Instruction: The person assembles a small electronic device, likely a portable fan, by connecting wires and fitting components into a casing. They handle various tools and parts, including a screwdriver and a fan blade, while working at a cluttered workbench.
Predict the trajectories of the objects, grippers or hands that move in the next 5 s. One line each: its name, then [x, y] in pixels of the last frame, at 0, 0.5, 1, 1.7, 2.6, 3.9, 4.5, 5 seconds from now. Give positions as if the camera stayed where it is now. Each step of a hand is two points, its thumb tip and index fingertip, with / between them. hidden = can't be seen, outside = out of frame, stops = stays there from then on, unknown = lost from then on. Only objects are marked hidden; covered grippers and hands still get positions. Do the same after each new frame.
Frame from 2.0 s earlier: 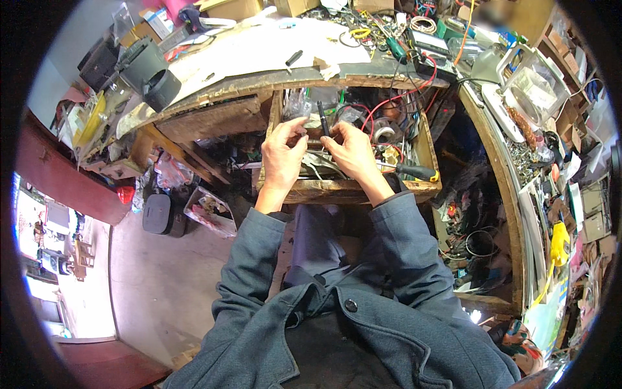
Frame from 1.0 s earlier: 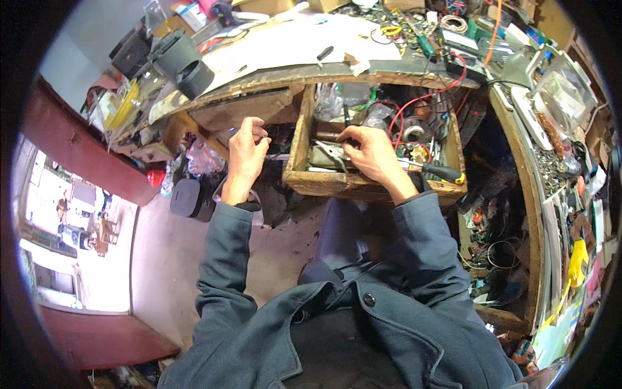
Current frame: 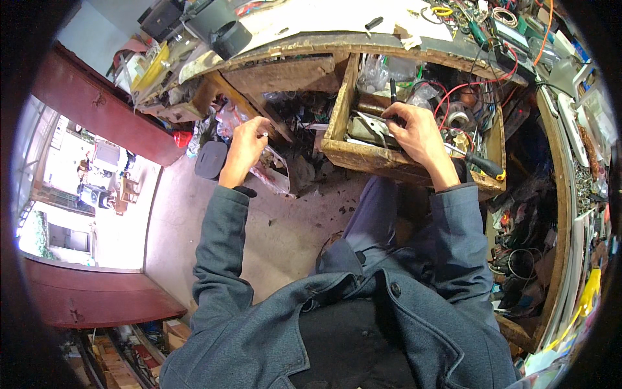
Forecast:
black pen-shaped tool: [395, 120] [395, 121] [394, 121] [383, 95] [367, 110] [364, 114] stops
left hand: [264, 137]/[264, 125] [256, 153]/[256, 146] [258, 160]/[258, 154] [294, 119]/[296, 113] [342, 104]/[344, 95] [334, 115]/[336, 109] [334, 116]/[333, 110] [335, 120]/[335, 114]

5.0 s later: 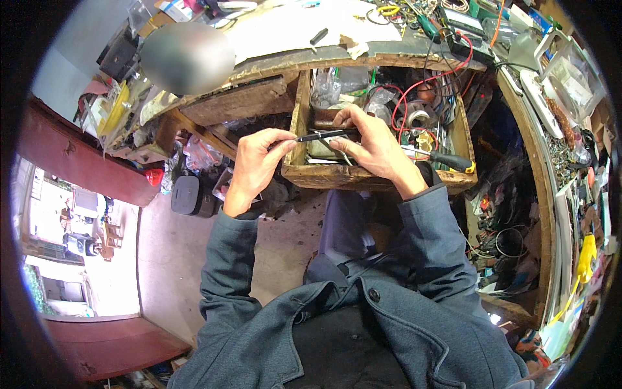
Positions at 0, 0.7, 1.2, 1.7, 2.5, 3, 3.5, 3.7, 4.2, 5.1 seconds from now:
black pen-shaped tool: [323, 135] [319, 138] [322, 138] [322, 128] [354, 98] [340, 98] [351, 126] [355, 129] [415, 128] [500, 152]
black pen cap: [319, 37] [319, 37] [319, 37] [319, 37] [325, 20] [300, 76] [327, 113] [329, 114] [407, 108] [491, 137]
left hand: [292, 144]/[291, 138] [294, 146]/[293, 139] [295, 144]/[294, 138] [296, 126]/[297, 117] [322, 32]/[318, 33] [302, 77]/[304, 74] [331, 116]/[332, 107] [335, 120]/[338, 111] [337, 147]/[334, 142] [342, 146]/[336, 145]
right hand: [336, 132]/[341, 127] [334, 141]/[343, 129] [333, 142]/[343, 131] [336, 134]/[346, 130] [358, 110]/[364, 108] [353, 113]/[358, 109] [354, 135]/[362, 130] [359, 140]/[367, 137] [421, 143]/[430, 139] [507, 167]/[512, 167]

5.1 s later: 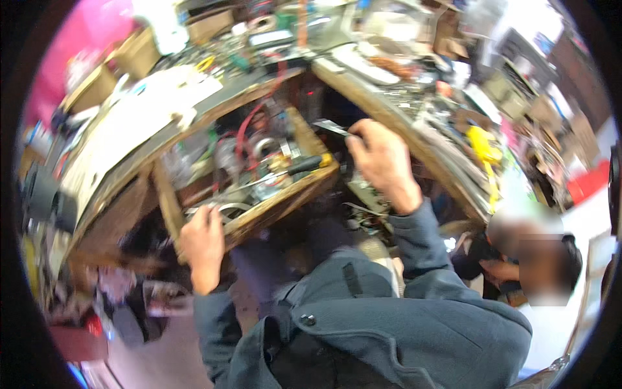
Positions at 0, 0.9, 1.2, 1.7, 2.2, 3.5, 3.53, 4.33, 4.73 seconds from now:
black pen-shaped tool: [340, 130] [472, 91] [466, 101] [466, 109] [463, 122] hidden hidden hidden hidden
black pen cap: [325, 124] [456, 86] [450, 97] [450, 106] [447, 120] hidden hidden hidden hidden
long screwdriver with black and yellow handle: [292, 169] [292, 169] [292, 169] [292, 169] [292, 169] [296, 145] [300, 138] [221, 55] [215, 72]
left hand: [213, 211]/[208, 212] [211, 210]/[208, 215] [211, 210]/[208, 214] [210, 212]/[207, 215] [210, 212]/[207, 214] [204, 211]/[196, 208] [203, 212]/[195, 210] [211, 207]/[202, 200] [211, 208]/[204, 204]
right hand: [352, 137]/[358, 134] [482, 97]/[481, 92] [477, 105]/[477, 101] [478, 117]/[480, 114] [482, 122]/[484, 117] [305, 146]/[300, 136] [310, 139]/[304, 130] [230, 62]/[227, 58] [203, 86]/[205, 79]

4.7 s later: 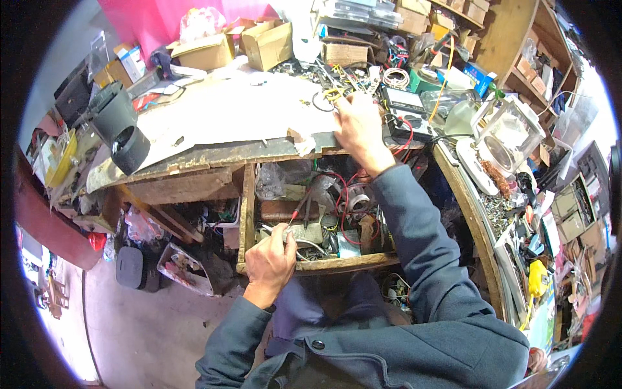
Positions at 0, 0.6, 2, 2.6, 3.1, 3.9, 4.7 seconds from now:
torn scrap of paper: [300, 141] [301, 128] [196, 255] hidden hidden hidden hidden
red and black multimeter test leads: [346, 183] [346, 183] [346, 183] [346, 183] [353, 179] [412, 81] [384, 103]
metal wire stripper pliers: [303, 244] [303, 244] [303, 244] [303, 244] [303, 244] [303, 244] [279, 234]
left hand: [293, 234]/[288, 226] [293, 234]/[289, 228] [305, 229]/[300, 219] [283, 226]/[272, 211] [259, 222]/[248, 206] [278, 230]/[271, 213] [267, 232]/[253, 212]
right hand: [336, 115]/[340, 110] [310, 130]/[310, 123] [196, 265]/[201, 260] [284, 212]/[279, 205] [316, 214]/[302, 207] [450, 35]/[454, 24] [289, 244]/[292, 230]

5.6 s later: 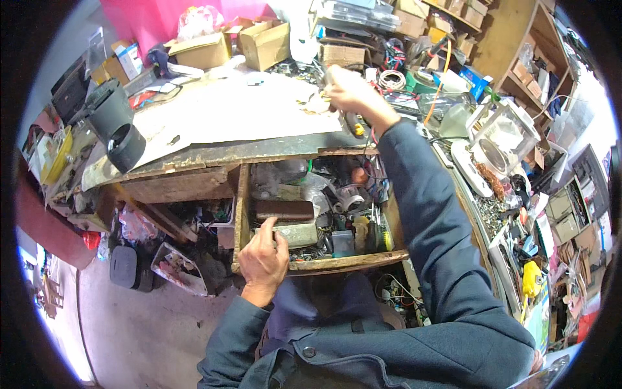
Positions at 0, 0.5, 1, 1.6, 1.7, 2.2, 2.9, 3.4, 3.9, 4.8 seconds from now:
left hand: [277, 234]/[273, 218] [285, 244]/[277, 244] [284, 248]/[271, 255] [331, 307]/[320, 314] [328, 304]/[317, 307] [296, 281]/[289, 279] [277, 276]/[278, 280] [266, 282]/[268, 282] [271, 284]/[270, 286] [237, 301]/[231, 296]
right hand: [324, 93]/[329, 88] [242, 194]/[235, 189] [220, 234]/[221, 229] [222, 226]/[228, 219] [222, 226]/[227, 218] [230, 231]/[233, 223] [246, 230]/[248, 220] [243, 230]/[249, 226] [250, 231]/[246, 226] [214, 231]/[218, 229]

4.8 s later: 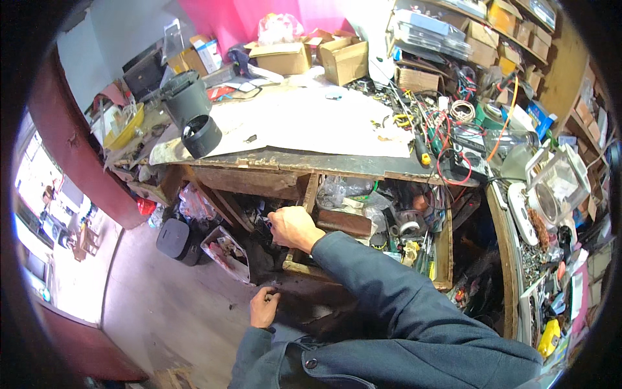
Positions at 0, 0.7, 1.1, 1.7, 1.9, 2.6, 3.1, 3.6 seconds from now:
right hand: [275, 226]/[280, 225] [277, 223]/[281, 221] [278, 223]/[282, 220] [277, 224]/[282, 221] [277, 225]/[281, 222] [286, 222]/[289, 216] [291, 224]/[295, 217] [305, 235]/[301, 227]

